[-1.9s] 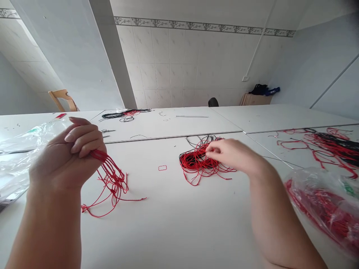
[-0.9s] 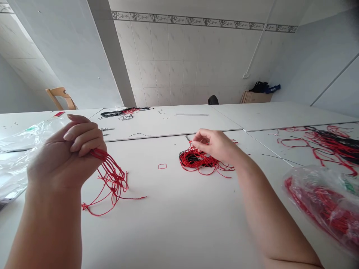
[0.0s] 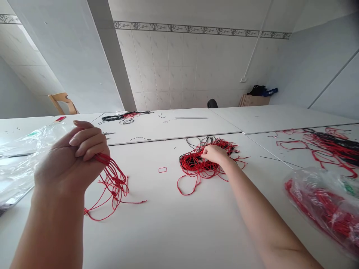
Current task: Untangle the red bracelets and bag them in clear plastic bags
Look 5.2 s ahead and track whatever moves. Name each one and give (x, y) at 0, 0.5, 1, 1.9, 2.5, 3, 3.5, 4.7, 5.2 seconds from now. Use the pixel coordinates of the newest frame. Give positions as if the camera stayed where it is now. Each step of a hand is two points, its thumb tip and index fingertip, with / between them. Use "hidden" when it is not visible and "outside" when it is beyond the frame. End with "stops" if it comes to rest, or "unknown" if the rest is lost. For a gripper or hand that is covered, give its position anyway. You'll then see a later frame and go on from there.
bunch of red cord bracelets: (112, 173) (116, 176) (153, 185) (152, 184) (137, 175) (113, 170) (101, 171) hidden hidden
red cord bracelet: (203, 157) (223, 124) (200, 127) (189, 125) (171, 138) (149, 138) (138, 137) hidden hidden
left hand: (89, 130)/(69, 122) (98, 130)/(86, 127) (164, 150)/(164, 151) (163, 147)/(164, 153) (132, 136)/(131, 137) (92, 128)/(80, 123) (67, 127)/(47, 112) unknown
right hand: (203, 155)/(205, 157) (227, 116)/(229, 120) (208, 137)/(213, 141) (205, 126)/(210, 130) (197, 140)/(190, 136) (193, 141)/(198, 148) (199, 142)/(205, 149) (227, 149)/(224, 150) (223, 155)/(228, 156)

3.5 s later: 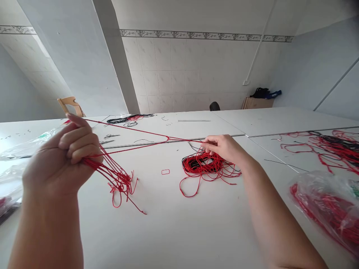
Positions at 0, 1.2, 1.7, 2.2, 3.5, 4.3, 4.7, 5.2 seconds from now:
bunch of red cord bracelets: (108, 171) hidden hidden (103, 172) (158, 171) (158, 171) (159, 172) (155, 172)
red cord bracelet: (143, 139) hidden hidden (100, 153) hidden hidden hidden hidden
red cord bracelet: hidden hidden (230, 155) (236, 121) (167, 161) hidden hidden hidden
right hand: (201, 144)/(207, 151) (229, 151)/(227, 152) (225, 158)/(231, 158) (248, 109)/(245, 114) (168, 156)/(166, 158) (176, 141)/(173, 149) (161, 161)/(165, 164) (198, 132)/(199, 138)

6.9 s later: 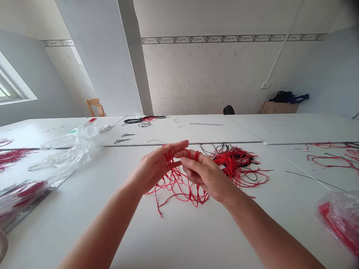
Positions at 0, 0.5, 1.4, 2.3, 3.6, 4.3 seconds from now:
bunch of red cord bracelets: (175, 173) (175, 174) (180, 176) (188, 177) (189, 177) (194, 171)
left hand: (171, 144)/(187, 143) (174, 145)/(190, 145) (173, 143)/(191, 147) (175, 144)/(196, 151) (191, 158)/(199, 165) (195, 172)/(187, 186)
right hand: (181, 158)/(177, 160) (192, 148)/(196, 156) (173, 164)/(176, 166) (181, 154)/(180, 167) (190, 147)/(181, 154) (194, 142)/(191, 159)

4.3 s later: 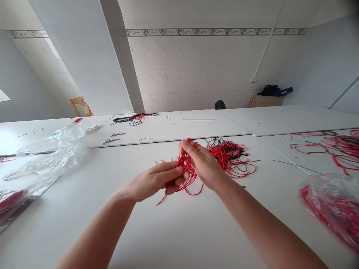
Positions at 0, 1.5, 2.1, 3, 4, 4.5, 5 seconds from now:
bunch of red cord bracelets: (184, 167) (132, 170) (133, 170) (157, 179) (166, 176) (139, 166) (129, 174)
red cord bracelet: (194, 186) (194, 184) (210, 148) (193, 149) (180, 174) hidden hidden
left hand: (184, 169)/(178, 183) (114, 126)/(102, 125) (113, 126)/(98, 125) (164, 141)/(163, 149) (165, 142)/(176, 138) (113, 128)/(108, 127) (102, 128)/(89, 118)
right hand: (182, 139)/(181, 156) (198, 181)/(200, 183) (214, 142)/(215, 145) (198, 135)/(195, 139) (174, 153)/(173, 154) (188, 162)/(184, 158) (217, 161)/(219, 164)

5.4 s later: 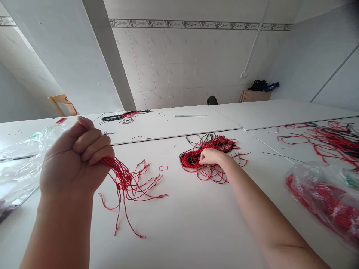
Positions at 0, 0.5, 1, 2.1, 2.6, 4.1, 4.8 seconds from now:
bunch of red cord bracelets: (121, 175) (122, 175) (126, 177) (160, 170) (143, 170) (119, 176) (120, 177)
red cord bracelet: (200, 163) (221, 133) (218, 128) (168, 164) (160, 169) hidden hidden
red cord bracelet: hidden hidden hidden hidden hidden (191, 159) (236, 112)
left hand: (86, 127)/(75, 114) (93, 125)/(84, 123) (109, 131)/(101, 129) (154, 141)/(166, 136) (128, 135)/(125, 135) (91, 129)/(74, 119) (98, 129)/(87, 130)
right hand: (203, 165)/(206, 167) (221, 128)/(223, 131) (221, 118)/(220, 123) (162, 158)/(167, 156) (173, 150)/(177, 147) (194, 158)/(197, 163) (249, 100)/(249, 96)

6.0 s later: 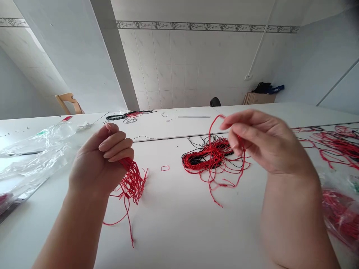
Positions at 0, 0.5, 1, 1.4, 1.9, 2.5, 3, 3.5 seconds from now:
bunch of red cord bracelets: (131, 176) (135, 177) (162, 179) (164, 175) (164, 174) (161, 171) (111, 171) (117, 174)
red cord bracelet: (224, 148) (167, 148) (177, 161) (175, 170) (172, 175) (171, 182) hidden hidden
left hand: (113, 130)/(105, 129) (125, 134)/(121, 134) (162, 144)/(170, 140) (159, 141)/(167, 142) (157, 139)/(170, 134) (152, 136)/(161, 138) (81, 126)/(66, 130) (87, 125)/(72, 128)
right hand: (233, 124)/(224, 125) (180, 143)/(173, 130) (178, 142)/(179, 130) (171, 153)/(168, 139) (160, 163)/(162, 161) (168, 154)/(178, 166) (207, 151)/(206, 154) (228, 153)/(220, 152)

